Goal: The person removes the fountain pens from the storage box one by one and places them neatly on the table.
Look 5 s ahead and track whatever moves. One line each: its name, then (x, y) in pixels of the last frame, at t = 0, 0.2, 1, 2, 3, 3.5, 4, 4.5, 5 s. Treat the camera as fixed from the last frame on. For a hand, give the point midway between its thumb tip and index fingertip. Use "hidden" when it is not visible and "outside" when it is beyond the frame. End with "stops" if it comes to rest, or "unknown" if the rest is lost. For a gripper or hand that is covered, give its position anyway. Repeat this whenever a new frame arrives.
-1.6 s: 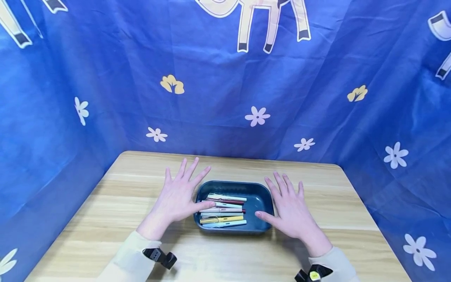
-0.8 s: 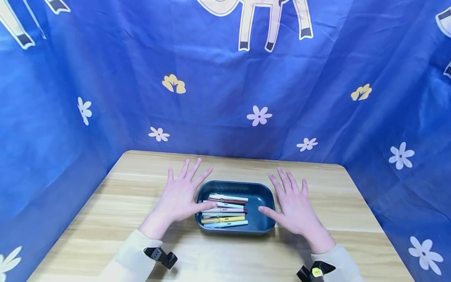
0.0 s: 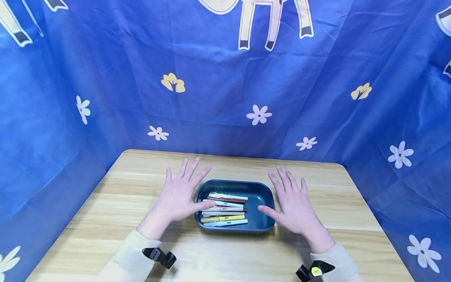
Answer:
right hand: (253, 190) (254, 191) (251, 191) (239, 191) (232, 190) (229, 192) (228, 192) (226, 192) (222, 193)

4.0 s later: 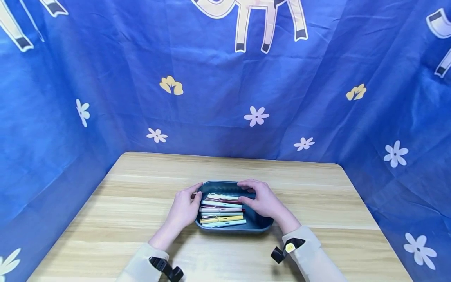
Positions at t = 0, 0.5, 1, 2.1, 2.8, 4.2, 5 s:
pale green fountain pen: (228, 197) (228, 197) (228, 197) (227, 197) (228, 197) (232, 190) (252, 184)
right hand: (226, 193) (224, 193) (221, 193) (222, 199) (223, 198) (227, 190) (250, 185)

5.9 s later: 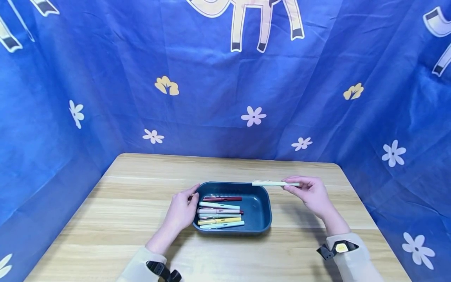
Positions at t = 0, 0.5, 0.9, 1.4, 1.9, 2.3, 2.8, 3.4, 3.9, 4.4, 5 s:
pale green fountain pen: (276, 183) (288, 185) (295, 185) (294, 192) (292, 196) (292, 196) (292, 195) (293, 195) (287, 198) stops
right hand: (274, 185) (283, 186) (288, 187) (288, 193) (286, 196) (285, 196) (285, 196) (285, 194) (278, 186) (265, 183) (250, 181)

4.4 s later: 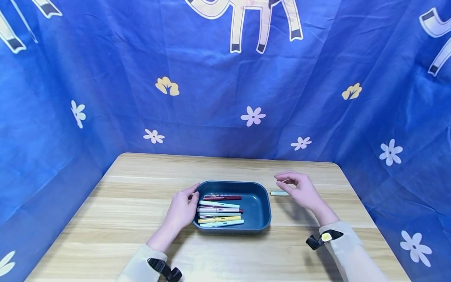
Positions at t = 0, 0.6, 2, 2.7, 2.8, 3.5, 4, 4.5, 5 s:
right hand: (265, 182) (250, 180) (223, 190) (217, 195) (217, 195) (217, 200) (219, 201) (219, 198) (219, 194)

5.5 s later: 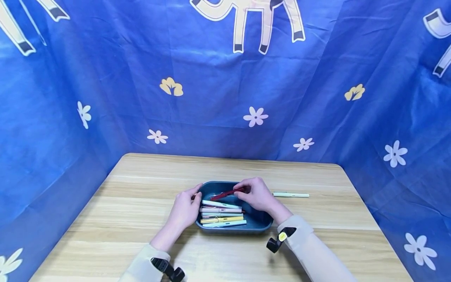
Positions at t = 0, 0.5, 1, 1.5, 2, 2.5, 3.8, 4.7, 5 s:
dark red fountain pen: (230, 193) (232, 193) (241, 191) (254, 186) (270, 186) (289, 188) (299, 202) (294, 202) (295, 203)
right hand: (222, 193) (228, 192) (239, 191) (253, 187) (271, 187) (291, 191) (298, 203) (290, 205) (290, 206)

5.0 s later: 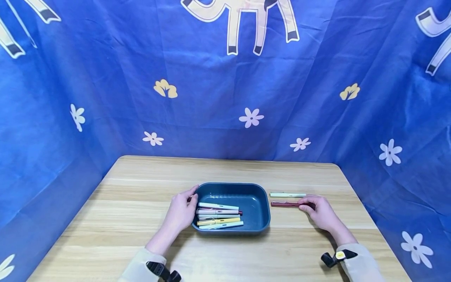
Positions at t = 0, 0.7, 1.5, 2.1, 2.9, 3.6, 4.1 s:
right hand: (287, 207) (287, 206) (286, 205) (287, 197) (264, 190) (241, 190) (226, 193)

